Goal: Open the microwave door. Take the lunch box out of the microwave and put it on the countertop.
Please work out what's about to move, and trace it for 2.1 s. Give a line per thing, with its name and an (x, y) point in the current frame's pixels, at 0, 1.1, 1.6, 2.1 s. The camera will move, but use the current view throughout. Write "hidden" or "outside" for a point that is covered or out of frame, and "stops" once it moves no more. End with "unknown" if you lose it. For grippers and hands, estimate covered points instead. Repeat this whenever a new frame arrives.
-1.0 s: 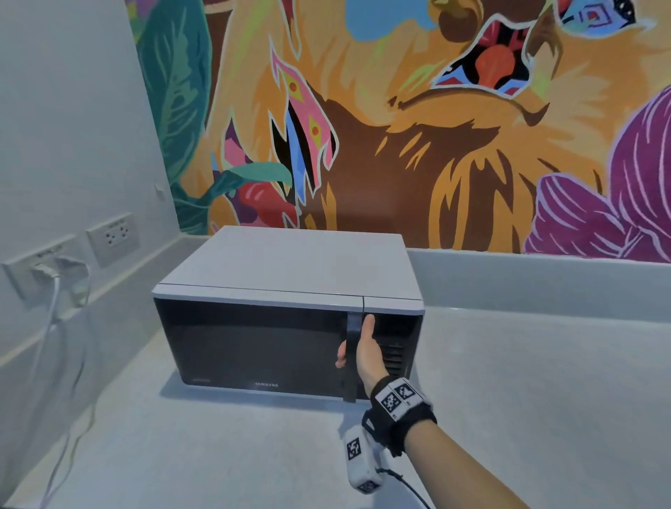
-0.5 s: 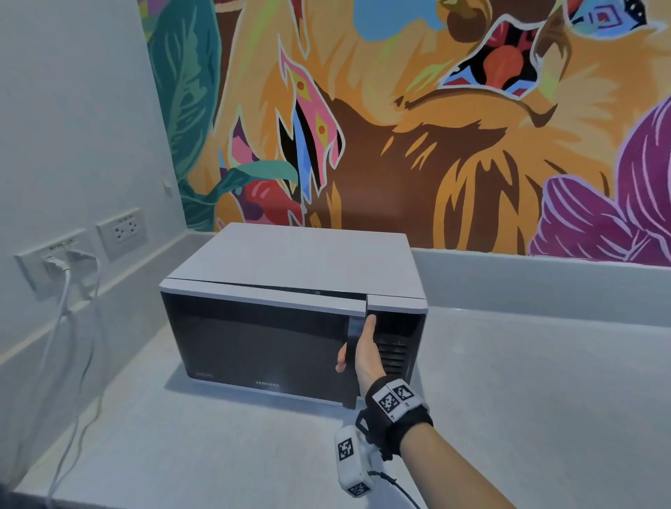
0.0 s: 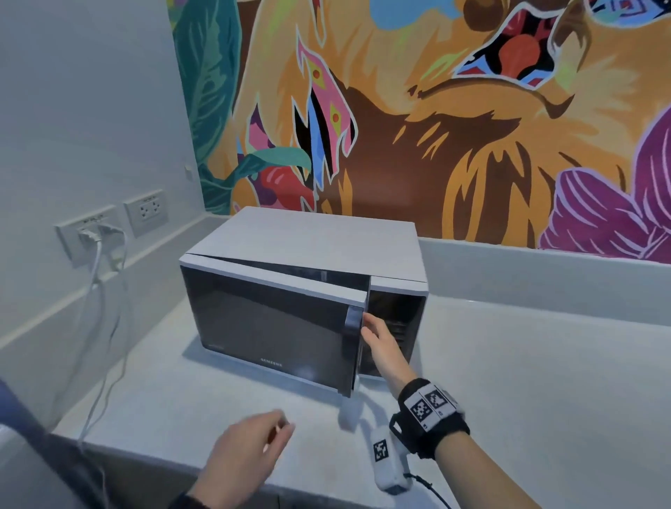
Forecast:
black microwave door: hidden (98, 387) (116, 362) (116, 362)

